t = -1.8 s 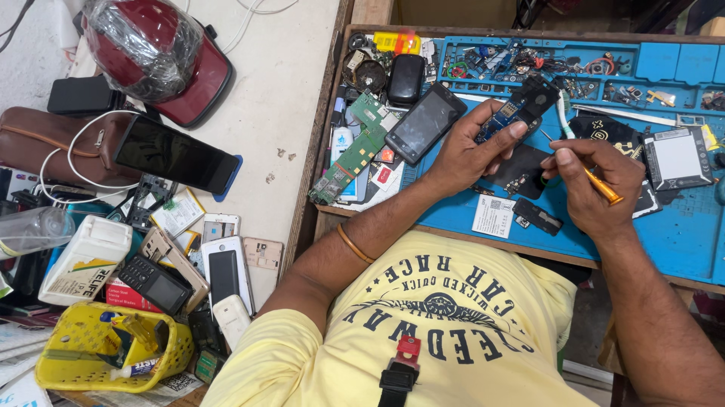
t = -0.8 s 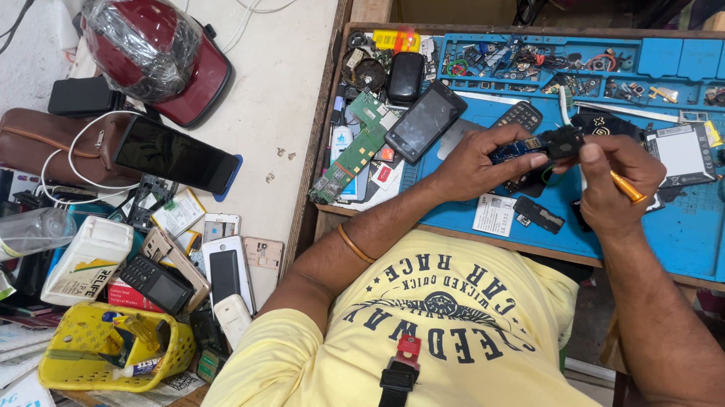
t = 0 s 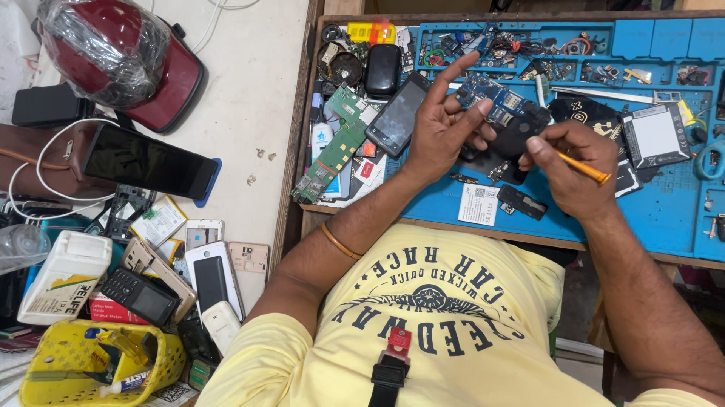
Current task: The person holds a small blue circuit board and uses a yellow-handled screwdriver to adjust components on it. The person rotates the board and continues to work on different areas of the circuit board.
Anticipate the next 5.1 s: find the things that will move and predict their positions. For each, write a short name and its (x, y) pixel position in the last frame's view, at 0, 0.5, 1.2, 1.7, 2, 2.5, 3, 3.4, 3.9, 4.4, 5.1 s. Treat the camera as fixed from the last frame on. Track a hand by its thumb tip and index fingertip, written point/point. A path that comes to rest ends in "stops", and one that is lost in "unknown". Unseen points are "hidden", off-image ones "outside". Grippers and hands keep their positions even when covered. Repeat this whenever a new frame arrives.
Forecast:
small blue circuit board with black end: (502, 107) (492, 114) (499, 108) (499, 116) (497, 111) (496, 113) (500, 110) (496, 113) (510, 126) (511, 130) (510, 132)
yellow-handled screwdriver: (571, 162) (565, 161) (567, 161) (548, 169) (548, 167) (546, 167) (550, 167) (545, 160) (552, 161) (550, 157) (548, 156)
left hand: (485, 108)/(472, 58) (486, 110)/(480, 63) (502, 124)/(481, 52) (495, 115)/(491, 65) (476, 100)/(490, 66) (476, 100)/(488, 69) (482, 105)/(484, 61) (482, 103)/(485, 66) (502, 126)/(502, 76) (504, 128)/(507, 83) (502, 128)/(506, 85)
right hand: (533, 144)/(534, 145) (530, 139)/(528, 145) (532, 139)/(531, 140) (511, 157)/(515, 158) (512, 152)/(513, 154) (511, 151)/(513, 152) (515, 150)/(516, 151) (516, 148)/(516, 145) (538, 147)/(540, 130) (533, 142)/(534, 136) (531, 144)/(534, 135)

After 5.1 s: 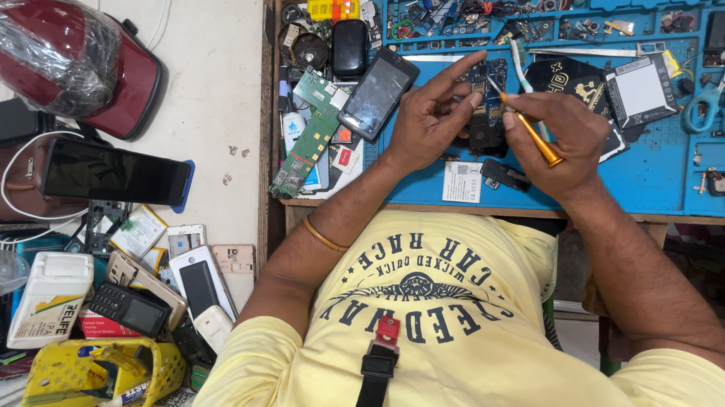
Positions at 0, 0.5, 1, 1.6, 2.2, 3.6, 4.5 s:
small blue circuit board with black end: (487, 103) (476, 86) (476, 81) (481, 79) (477, 87) (484, 87) (487, 83)
yellow-handled screwdriver: (528, 125) (536, 131) (546, 119) (545, 122) (537, 131) (545, 134) (542, 123)
left hand: (478, 99)/(478, 50) (462, 84)/(454, 36) (459, 81)/(447, 37) (459, 76)/(452, 39) (454, 73)/(451, 42) (461, 76)/(459, 37) (457, 71)/(453, 43)
right hand: (509, 113)/(512, 104) (516, 115)/(514, 109) (521, 101)/(512, 91) (513, 103)/(512, 108) (503, 117)/(503, 117) (512, 117)/(511, 123) (506, 119)/(519, 109)

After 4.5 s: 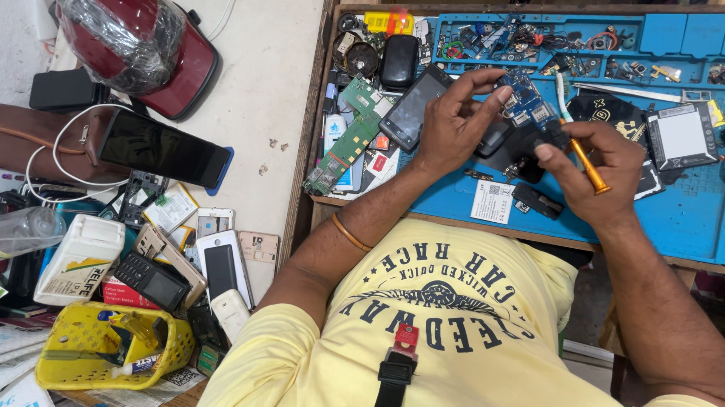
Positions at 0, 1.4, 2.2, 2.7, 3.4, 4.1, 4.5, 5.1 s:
small blue circuit board with black end: (530, 111) (552, 96) (531, 99) (512, 106) (498, 99) (512, 114) (515, 119) (514, 122)
yellow-handled screwdriver: (580, 155) (622, 131) (580, 150) (567, 155) (600, 169) (573, 157) (574, 158) (589, 149)
left hand: (503, 96)/(501, 70) (488, 94)/(503, 74) (505, 105)/(499, 56) (515, 120)/(499, 49) (501, 114)/(493, 52) (509, 131)/(517, 84) (513, 136)/(524, 87) (512, 138)/(531, 90)
right hand: (544, 147)/(558, 139) (595, 115)/(599, 106) (552, 138)/(553, 132) (539, 142)/(537, 134) (581, 140)/(559, 129) (546, 144)/(550, 130) (545, 145)/(550, 129) (555, 139)/(554, 131)

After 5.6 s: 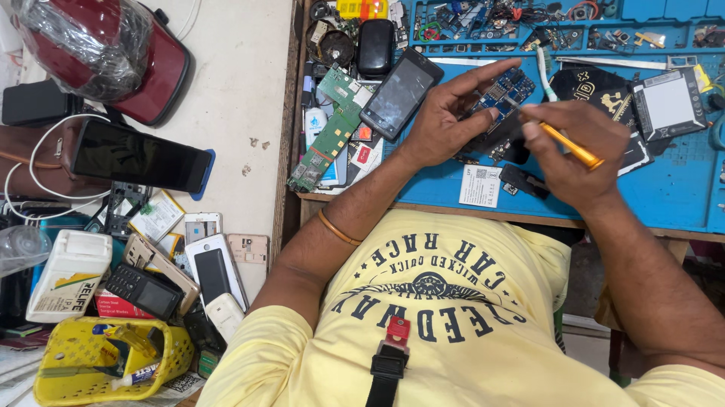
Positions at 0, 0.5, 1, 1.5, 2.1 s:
yellow-handled screwdriver: (557, 135) (570, 125) (549, 136) (551, 140) (580, 127)
left hand: (495, 116)/(509, 68) (492, 106)/(499, 58) (495, 106)/(501, 51) (491, 101)/(501, 47) (493, 110)/(506, 61)
right hand: (536, 123)/(537, 109) (544, 114)/(546, 100) (526, 123)/(529, 114) (531, 124)/(532, 111) (557, 113)/(551, 105)

